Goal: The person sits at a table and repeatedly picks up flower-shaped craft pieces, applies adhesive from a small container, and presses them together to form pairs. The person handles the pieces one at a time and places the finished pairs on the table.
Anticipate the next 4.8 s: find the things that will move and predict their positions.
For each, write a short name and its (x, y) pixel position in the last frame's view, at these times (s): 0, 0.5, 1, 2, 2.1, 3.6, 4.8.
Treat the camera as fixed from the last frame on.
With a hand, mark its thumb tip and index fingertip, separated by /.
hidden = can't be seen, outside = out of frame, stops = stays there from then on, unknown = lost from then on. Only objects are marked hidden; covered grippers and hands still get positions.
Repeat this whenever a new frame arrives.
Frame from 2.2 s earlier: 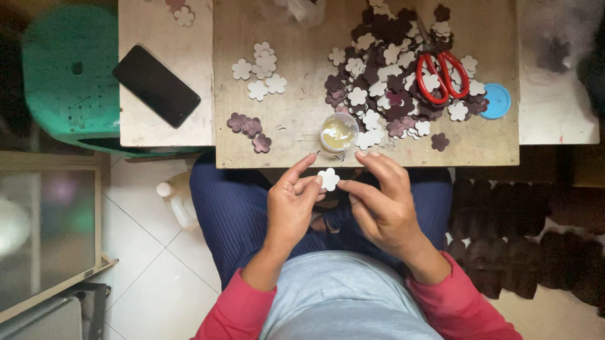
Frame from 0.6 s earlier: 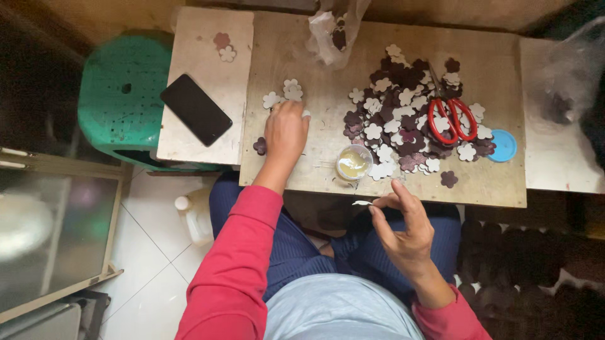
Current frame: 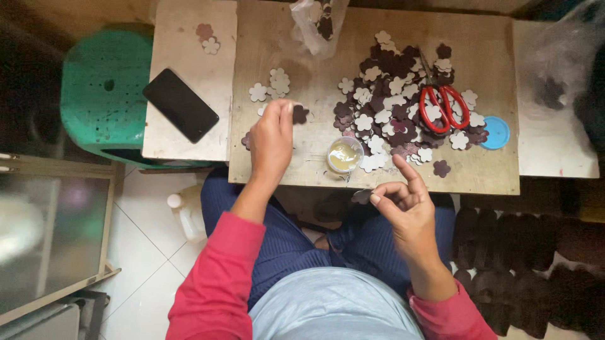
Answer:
white and maroon flower cutout: (362, 196) (334, 215) (333, 220) (328, 217) (329, 216) (332, 219) (328, 215)
white and maroon flower cutout: (299, 114) (321, 209) (329, 217) (327, 215) (328, 215) (331, 218) (328, 214)
left hand: (291, 108)/(290, 108) (305, 202)/(322, 196) (313, 207)/(331, 203) (326, 217)/(327, 200) (325, 217)/(327, 202) (324, 212)/(327, 201) (325, 214)/(318, 195)
right hand: (374, 199)/(396, 158) (347, 212)/(357, 165) (345, 214)/(355, 171) (343, 218)/(359, 168) (341, 224)/(357, 173) (344, 220)/(355, 173) (338, 219)/(345, 178)

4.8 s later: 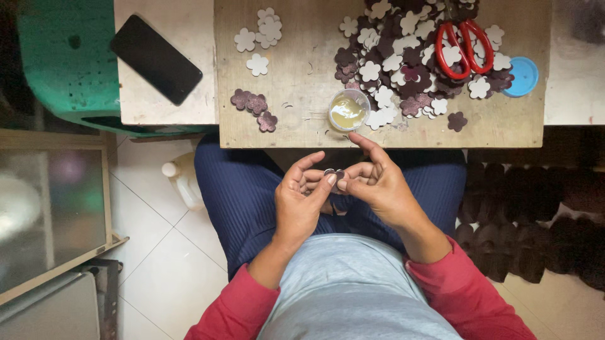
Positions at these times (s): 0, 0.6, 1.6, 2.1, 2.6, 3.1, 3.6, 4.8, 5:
white and maroon flower cutout: (334, 178) (290, 118) (281, 106) stops
white and maroon flower cutout: (334, 178) (290, 118) (281, 106) stops
white and maroon flower cutout: hidden hidden hidden (367, 132) (321, 150) (314, 149) (316, 148) (333, 158) (334, 161)
left hand: (331, 178)/(323, 157) (295, 122)/(284, 101) (329, 133)/(320, 103) (350, 142)/(353, 131) (317, 149)/(320, 138) (311, 150)/(313, 139) (313, 151)/(309, 132) (322, 161)/(312, 133) (323, 162)/(312, 135)
right hand: (345, 183)/(353, 137) (356, 174)/(377, 125) (399, 70)/(413, 19) (380, 135)/(416, 89) (339, 139)/(352, 110) (335, 138)/(353, 117) (340, 151)/(364, 139) (352, 179)/(338, 162) (370, 163)/(363, 145)

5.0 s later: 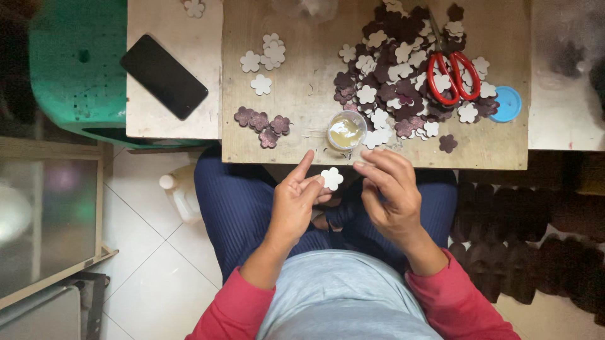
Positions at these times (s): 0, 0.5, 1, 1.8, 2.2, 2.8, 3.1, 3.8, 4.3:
white and maroon flower cutout: (331, 178) (347, 176) (352, 183) (341, 188) (351, 207) (356, 200) (344, 199) (340, 197) (337, 193)
white and maroon flower cutout: (250, 61) (250, 61) (252, 54) (331, 178) (332, 191) (339, 197) (339, 197) (339, 196) (337, 192)
left hand: (321, 180)/(310, 153) (309, 146)/(310, 138) (262, 59)/(256, 50) (316, 170)/(321, 172) (318, 183)/(329, 179) (320, 184)/(339, 182) (321, 186)/(340, 182) (332, 191)/(339, 182) (333, 194)/(331, 178)
right hand: (366, 182)/(359, 166) (359, 182)/(367, 156) (364, 189)/(378, 156) (356, 188)/(368, 139) (362, 203)/(364, 153) (372, 197)/(387, 142) (359, 195)/(371, 145) (354, 194)/(370, 144) (357, 193)/(377, 142)

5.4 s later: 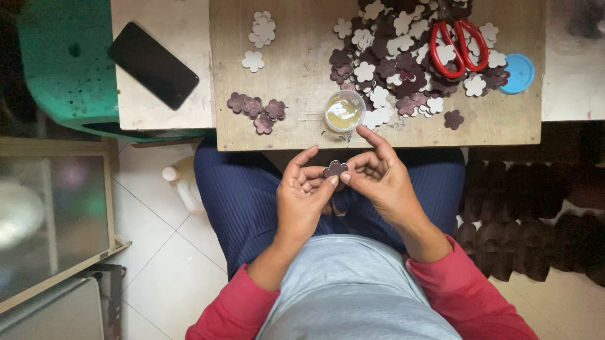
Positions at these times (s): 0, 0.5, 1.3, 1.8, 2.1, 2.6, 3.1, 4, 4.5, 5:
white and maroon flower cutout: (336, 170) (337, 173) (334, 171) (336, 171) (336, 170) (339, 170) (335, 168) (296, 131) (273, 111) (273, 111)
white and maroon flower cutout: (336, 169) (337, 173) (334, 171) (336, 171) (336, 170) (339, 170) (335, 168) (296, 131) (273, 111) (273, 111)
white and maroon flower cutout: (364, 71) (364, 71) (364, 71) (364, 71) (364, 71) (364, 71) (364, 71) (364, 71) (377, 70) (336, 134)
left hand: (333, 179)/(315, 149) (332, 181)/(316, 152) (326, 176)/(311, 150) (316, 170)/(312, 150) (330, 178)/(315, 150) (336, 179)/(321, 151) (333, 174)/(324, 144) (295, 44)/(291, 30) (332, 111)/(326, 95) (335, 133)/(335, 123)
right hand: (346, 177)/(360, 129) (347, 173)/(358, 131) (345, 175)/(356, 132) (347, 173)/(359, 132) (347, 173)/(360, 132) (343, 172)/(360, 129) (345, 167)/(362, 120) (400, 109)/(427, 70) (373, 75)/(390, 21) (357, 135)/(369, 97)

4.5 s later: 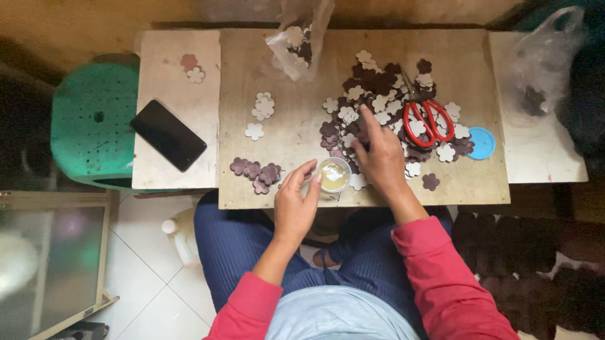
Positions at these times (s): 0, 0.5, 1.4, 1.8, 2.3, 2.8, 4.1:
white and maroon flower cutout: (357, 142) (324, 195) (302, 204) (308, 204) (318, 211) (319, 211) (339, 211)
left hand: (319, 177)/(314, 162) (323, 195)/(322, 186) (298, 204)/(299, 193) (301, 207)/(296, 185) (308, 215)/(305, 189) (309, 214)/(301, 186) (279, 106)/(273, 95)
right hand: (355, 144)/(365, 105) (341, 198)/(350, 166) (324, 205)/(341, 189) (335, 226)/(336, 213) (332, 231)/(316, 215) (333, 231)/(317, 215) (349, 216)/(362, 192)

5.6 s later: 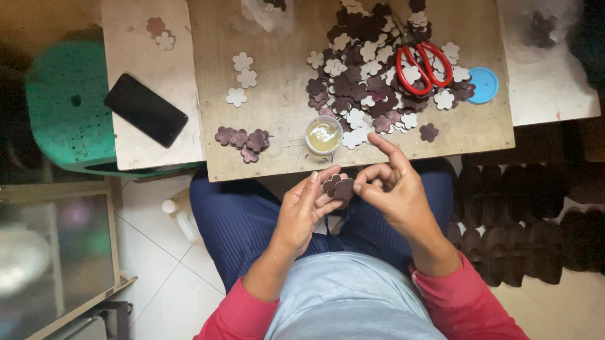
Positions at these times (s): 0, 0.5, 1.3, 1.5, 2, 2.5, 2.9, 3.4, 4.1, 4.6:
white and maroon flower cutout: (344, 189) (342, 193) (342, 193) (338, 188) (343, 187) (344, 187) (346, 188) (338, 186) (327, 174) (320, 177)
white and maroon flower cutout: (334, 185) (338, 190) (341, 191) (338, 186) (344, 186) (345, 186) (346, 188) (339, 186) (328, 174) (321, 178)
left hand: (313, 176)/(336, 168) (319, 181)/(340, 173) (337, 192)/(340, 173) (335, 188)/(336, 168) (336, 190)/(326, 164) (337, 191)/(328, 165) (339, 191)/(331, 165) (334, 187)/(322, 163) (327, 181)/(311, 159) (321, 179)/(305, 158)
right hand: (360, 187)/(373, 138) (355, 190)/(369, 139) (353, 190)/(373, 139) (362, 186)/(379, 137) (355, 189)/(370, 143) (356, 190)/(372, 141) (355, 190)/(369, 142) (347, 193)/(360, 146) (364, 178)/(371, 143) (368, 178)/(378, 143)

